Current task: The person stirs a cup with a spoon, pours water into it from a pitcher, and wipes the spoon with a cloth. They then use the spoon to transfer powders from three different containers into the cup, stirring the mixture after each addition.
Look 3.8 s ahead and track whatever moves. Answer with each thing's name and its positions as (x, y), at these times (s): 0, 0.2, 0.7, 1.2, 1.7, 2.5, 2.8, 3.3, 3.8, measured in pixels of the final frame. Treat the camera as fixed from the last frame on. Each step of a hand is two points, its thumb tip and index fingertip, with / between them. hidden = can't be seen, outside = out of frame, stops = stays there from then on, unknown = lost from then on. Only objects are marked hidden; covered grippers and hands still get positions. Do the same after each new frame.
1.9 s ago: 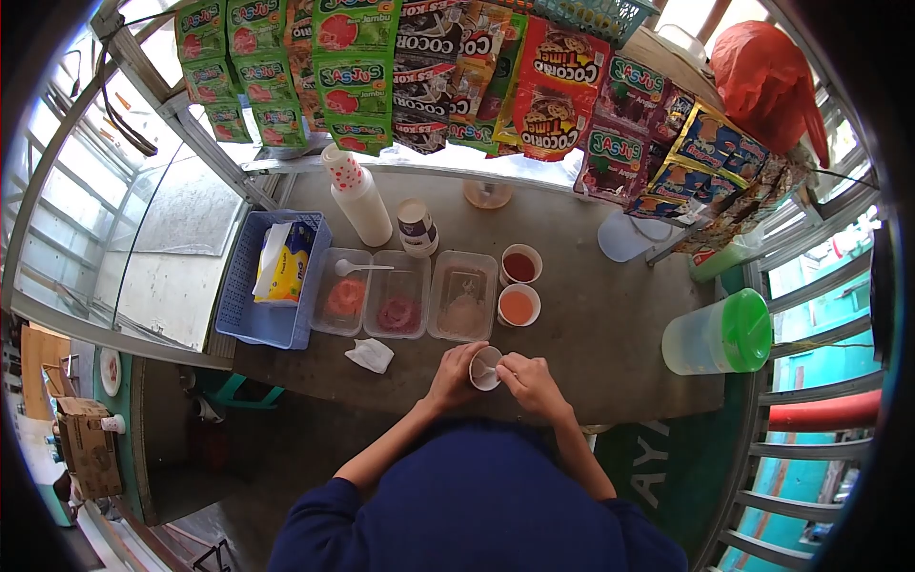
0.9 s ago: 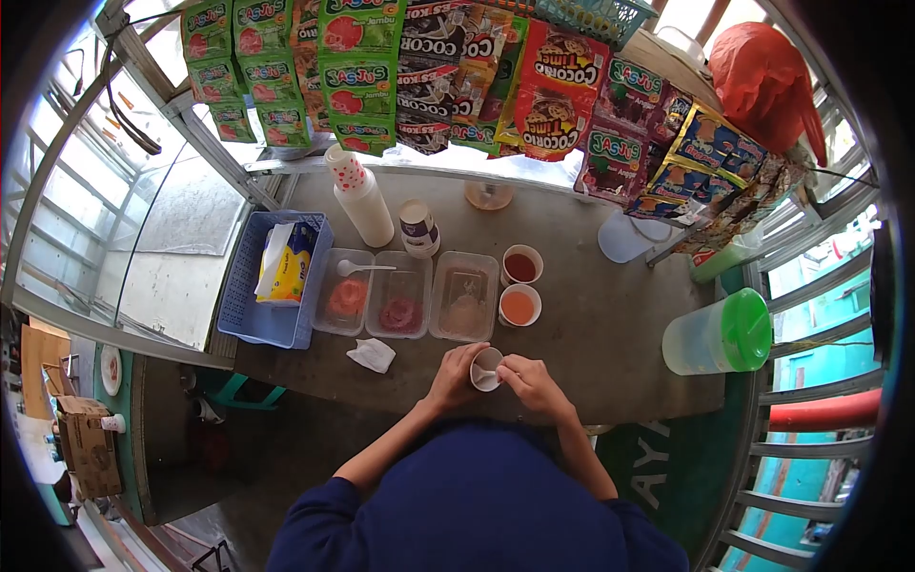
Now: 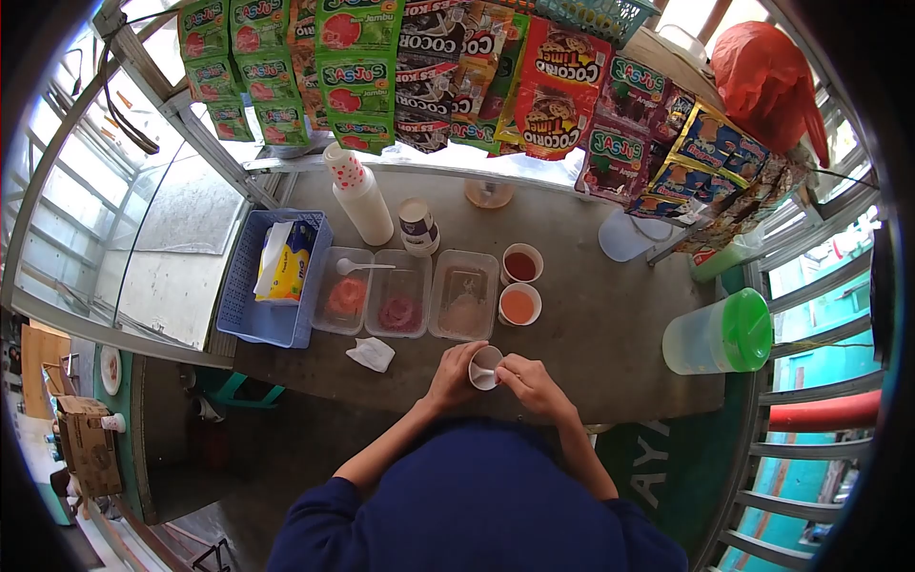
paper cup with brown drink: (486, 369) (483, 368) (470, 366) (462, 359) (462, 359) (473, 362) (485, 371) (534, 375) (609, 390)
white plastic spoon: (489, 372) (487, 368) (484, 367) (477, 362) (478, 369) (478, 367) (489, 373) (599, 397) (599, 397)
left hand: (491, 380)/(484, 342) (490, 379)/(480, 340) (490, 377)/(460, 341) (495, 379)/(436, 335) (492, 372)/(438, 333) (496, 373)/(453, 339) (496, 380)/(470, 346) (535, 400)/(535, 348) (605, 409)/(616, 364)
right hand: (501, 371)/(499, 377) (499, 377)/(499, 377) (492, 385)/(498, 384) (494, 382)/(490, 371) (499, 382)/(495, 379) (494, 383)/(499, 381) (510, 390)/(509, 389) (667, 381)/(674, 362) (757, 338)/(768, 326)

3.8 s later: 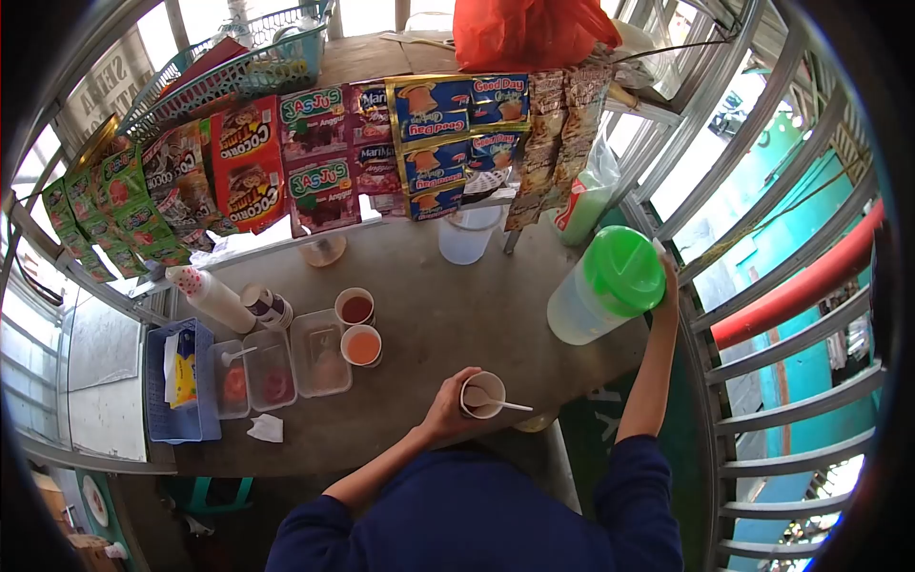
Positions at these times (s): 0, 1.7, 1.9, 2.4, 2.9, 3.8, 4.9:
water pitcher with green lid: (608, 286) (564, 333) (563, 334) stops
left hand: (488, 414)/(475, 367) (501, 408)/(496, 363) stops
right hand: (649, 271)/(659, 253) (594, 330)/(607, 277) (593, 332)/(604, 278) stops

